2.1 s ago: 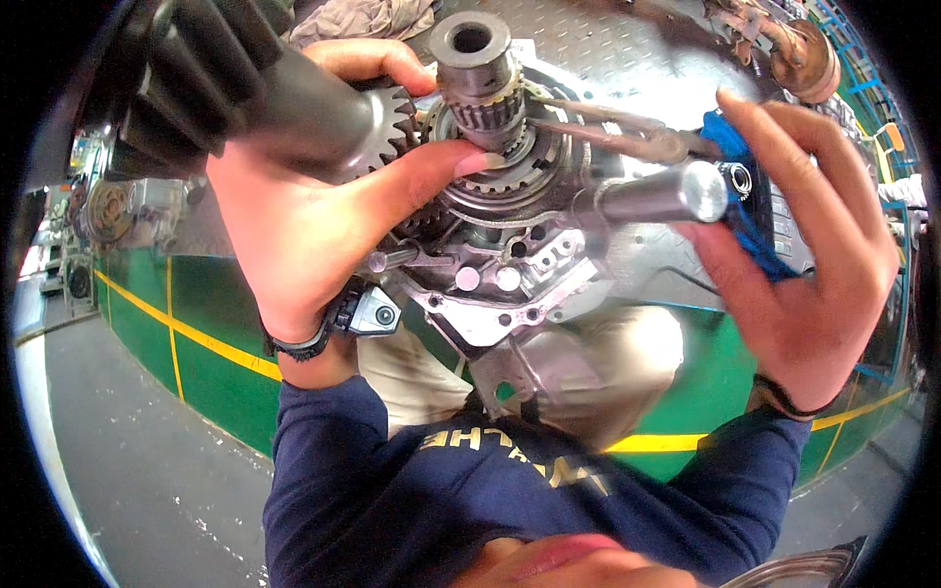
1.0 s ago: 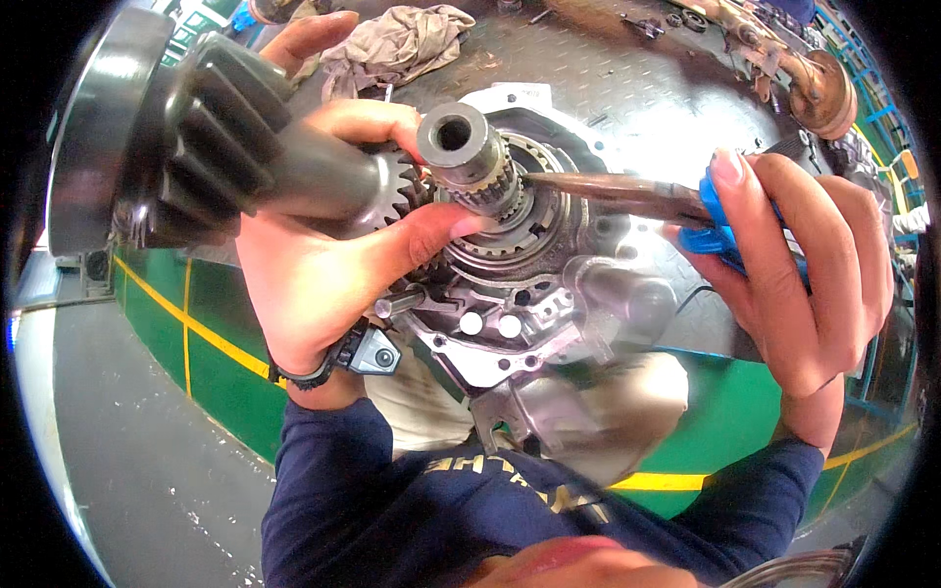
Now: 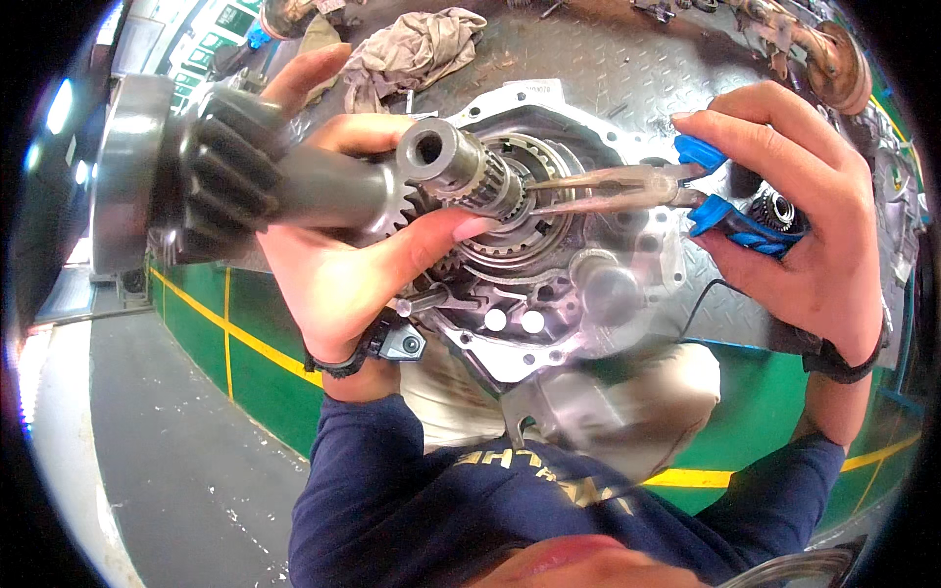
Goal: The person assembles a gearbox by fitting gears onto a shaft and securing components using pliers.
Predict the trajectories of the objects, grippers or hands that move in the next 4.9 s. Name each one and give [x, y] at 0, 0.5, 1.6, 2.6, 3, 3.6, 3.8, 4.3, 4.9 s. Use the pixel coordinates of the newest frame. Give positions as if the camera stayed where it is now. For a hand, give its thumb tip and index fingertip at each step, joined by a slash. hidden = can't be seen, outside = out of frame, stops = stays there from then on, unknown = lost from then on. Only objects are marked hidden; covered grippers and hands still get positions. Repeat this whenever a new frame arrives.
blue-handled long-nose pliers: [669, 187] [667, 163] [636, 278] [673, 91] [649, 42] [740, 119] [704, 160] [665, 190] [624, 163]
open gearbox housing with gear shafts: [526, 272] [508, 302] [535, 237] [537, 256] stops
left hand: [461, 217]/[319, 61] [350, 176]/[368, 115] [357, 24]/[417, 32] [392, 299]/[399, 145] [494, 328]/[474, 173] [487, 302]/[445, 158] [475, 311]/[447, 164] [467, 323]/[436, 174] [476, 303]/[438, 166]
right hand: [733, 220]/[697, 119] [665, 221]/[672, 168] [614, 303]/[665, 263] [706, 197]/[618, 89] [730, 63]/[608, 73] [757, 230]/[678, 103] [711, 234]/[731, 126] [732, 248]/[683, 136] [719, 234]/[654, 127]

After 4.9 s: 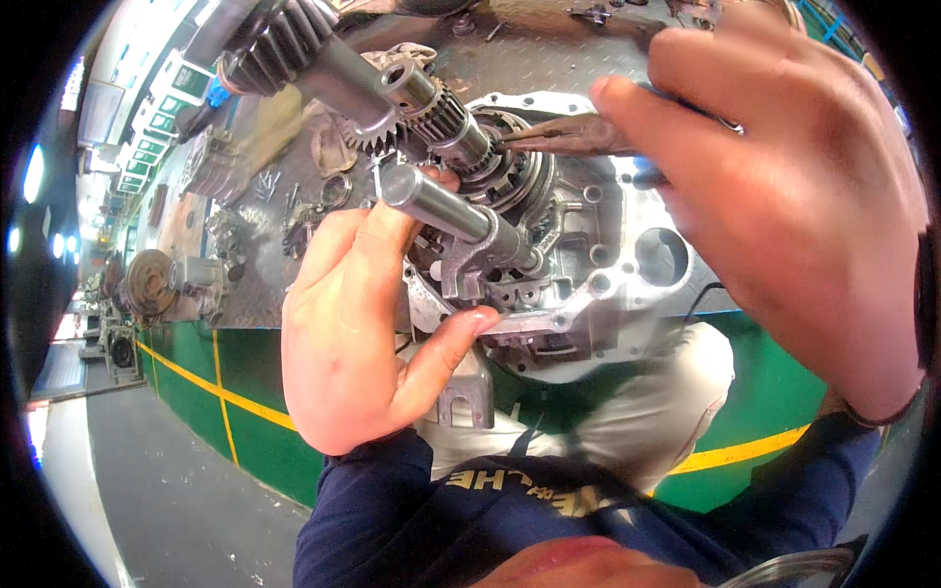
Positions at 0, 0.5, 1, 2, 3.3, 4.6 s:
blue-handled long-nose pliers: [610, 138] [583, 167] [627, 177] [794, 169] [748, 206] [771, 219]
left hand: [479, 316]/[422, 175] [478, 304]/[431, 176] [483, 320]/[449, 190] [479, 255]/[461, 194] [493, 497]/[584, 478] [507, 462]/[529, 356]
right hand: [713, 190]/[633, 97] [670, 247]/[628, 151] [683, 242]/[661, 162] [794, 202]/[800, 123] [744, 227]/[756, 204] [771, 228]/[772, 210]

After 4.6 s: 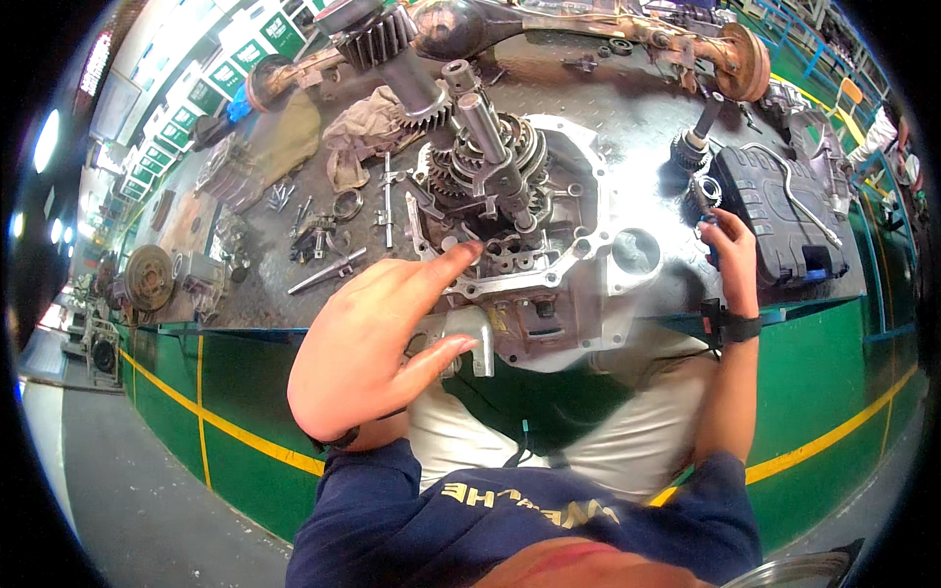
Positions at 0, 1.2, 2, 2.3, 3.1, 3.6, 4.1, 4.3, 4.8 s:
blue-handled long-nose pliers: [706, 220] [719, 201] [703, 202] [729, 123] [620, 92] [615, 97] [607, 30] [557, 79] [592, 44]
left hand: [456, 349]/[469, 250] [506, 358]/[520, 265] [459, 349]/[474, 250] [429, 251]/[425, 158] [464, 267]/[489, 157] [460, 270]/[472, 156] [479, 265]/[457, 170] [488, 257]/[458, 174] [467, 265]/[465, 164]
right hand: [704, 227]/[708, 215] [729, 222]/[719, 194] [700, 219]/[712, 182] [785, 130]/[741, 71] [732, 35]/outside [723, 32]/outside [686, 11]/outside outside outside

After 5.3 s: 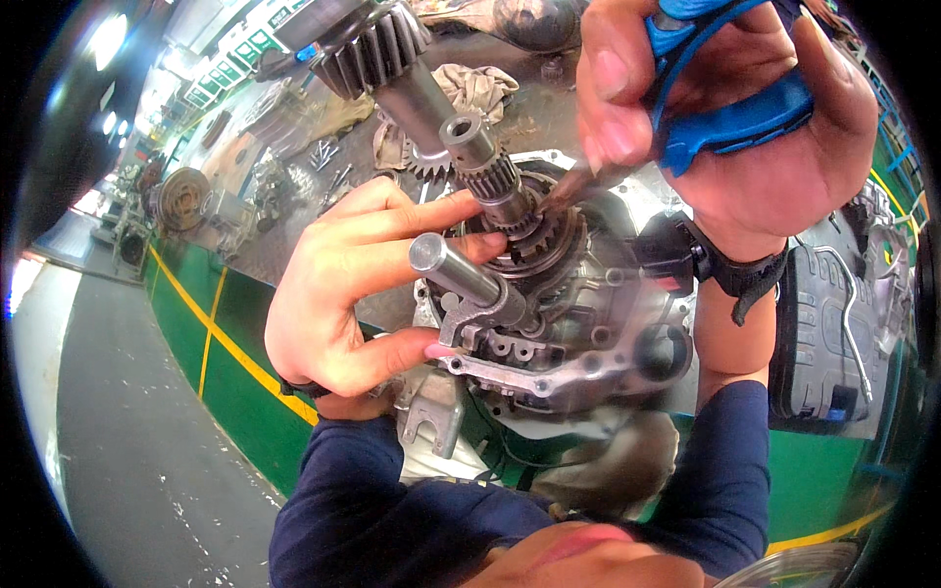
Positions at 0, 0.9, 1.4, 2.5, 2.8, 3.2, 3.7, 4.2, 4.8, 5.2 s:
blue-handled long-nose pliers: [665, 135] [668, 141] [672, 113] [687, 131] [669, 143] [649, 142] [675, 166] [665, 179] [658, 187] [769, 283]
left hand: [430, 363]/[478, 246] [429, 361]/[473, 239] [435, 360]/[474, 245] [433, 362]/[472, 234] [423, 368]/[466, 231] [421, 365]/[470, 235] [422, 360]/[476, 233] [419, 378]/[480, 233] [468, 365]/[509, 233] [404, 296]/[421, 136]
right hand: [802, 12]/outside [820, 67]/outside [772, 51]/outside [807, 52]/outside [822, 87]/[713, 16] [810, 76]/[703, 28] [831, 131]/[764, 60] [841, 136]/[777, 58] [842, 150]/[765, 66] [882, 266]/[859, 165]

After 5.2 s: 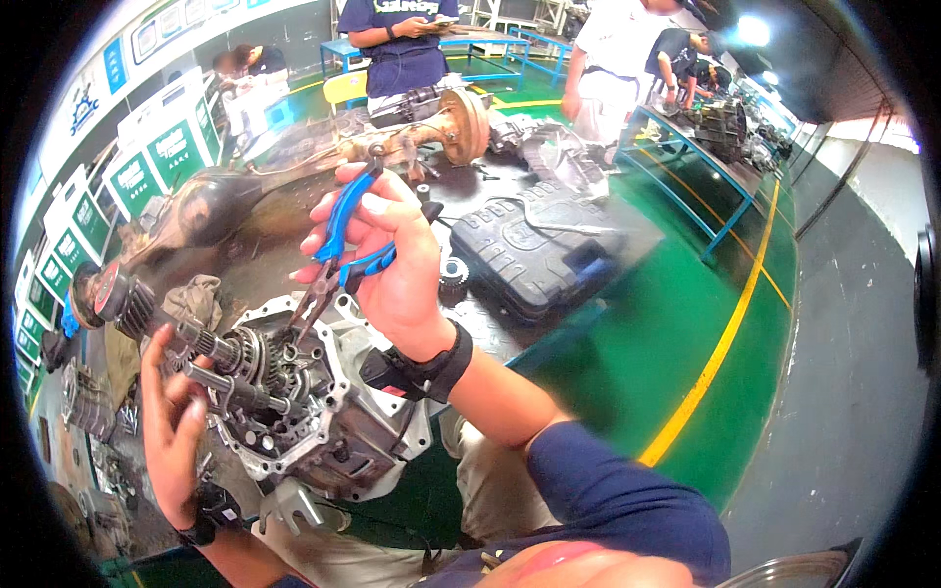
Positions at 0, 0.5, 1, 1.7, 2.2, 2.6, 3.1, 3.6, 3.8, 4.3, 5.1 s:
blue-handled long-nose pliers: [329, 273] [392, 261] [352, 281] [336, 282] [296, 337] [294, 335] [291, 336] [296, 341] [298, 353] [324, 315] [260, 293]
left hand: [207, 423]/[172, 339] [210, 351]/[186, 342] [218, 347]/[205, 329] [175, 339]/[173, 333] [177, 445]/[202, 400] [190, 444]/[200, 392] [223, 434]/[224, 392] [202, 419]/[217, 375] [202, 413]/[216, 368] [165, 412]/[148, 357] [201, 382]/[166, 308]
right hand: [373, 198]/[343, 172] [408, 215]/[380, 192] [413, 199]/[365, 180] [412, 178]/[356, 167] [254, 270]/[248, 286] [249, 271]/[245, 284] [242, 275]/[232, 310] [252, 287]/[263, 309] [259, 294]/[267, 316] [390, 212]/[329, 191] [330, 209]/[282, 200]

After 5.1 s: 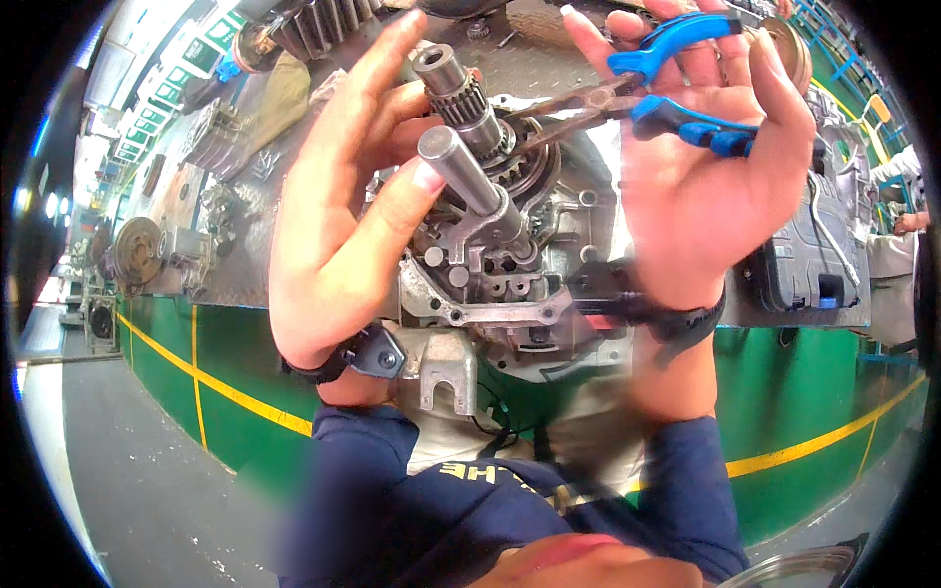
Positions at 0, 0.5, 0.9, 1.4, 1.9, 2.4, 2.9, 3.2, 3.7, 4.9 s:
blue-handled long-nose pliers: [625, 91] [627, 98] [629, 103] [646, 123] [629, 93] [623, 92] [614, 101] [640, 82] [630, 83] [627, 82]
left hand: [443, 166]/[407, 41] [476, 114]/[453, 50] [479, 120]/[453, 48] [503, 122]/[471, 33] [517, 118]/[464, 32] [525, 107]/[482, 25] [450, 128]/[425, 54] [479, 113]/[456, 34] [483, 116]/[447, 43] [499, 121]/[450, 39]
right hand: [820, 94]/[735, 12] [801, 101]/[739, 35] [804, 104]/[751, 34] [827, 139]/[793, 53] [764, 62]/[742, 5] [736, 78]/[712, 13] [660, 57]/[690, 13] [684, 58]/[718, 34] [748, 93]/outside [720, 40]/outside

